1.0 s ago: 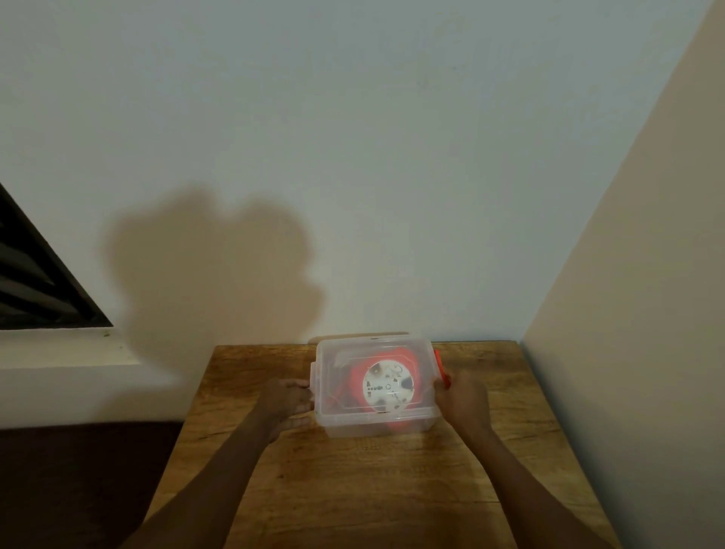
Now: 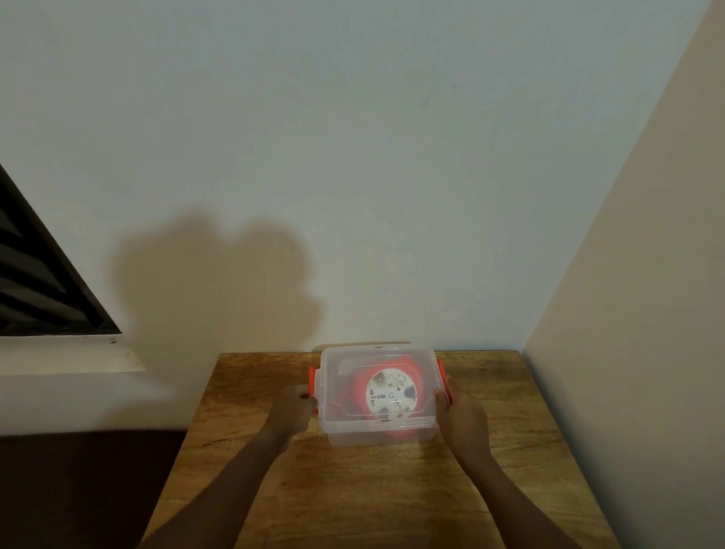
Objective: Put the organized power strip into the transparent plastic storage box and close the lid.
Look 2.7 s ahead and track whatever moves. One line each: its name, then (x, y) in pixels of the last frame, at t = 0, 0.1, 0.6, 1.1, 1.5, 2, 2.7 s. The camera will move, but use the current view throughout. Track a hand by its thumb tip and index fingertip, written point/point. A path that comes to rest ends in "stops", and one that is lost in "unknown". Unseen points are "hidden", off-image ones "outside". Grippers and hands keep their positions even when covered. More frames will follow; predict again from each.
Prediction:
transparent plastic storage box with red latches: (379, 394) (379, 393) (378, 394) (380, 392) (445, 364) (495, 352) (492, 356)
left hand: (316, 401)/(328, 405) (318, 393)/(327, 407) (322, 394)/(321, 399) (335, 405)/(333, 390) (395, 379)/(395, 358) (454, 362)/(451, 349) (451, 359)/(427, 342)
right hand: (438, 388)/(435, 389) (440, 388)/(435, 390) (437, 389)/(434, 385) (436, 393)/(440, 379) (505, 378)/(500, 352) (556, 360)/(549, 345) (548, 361)/(547, 352)

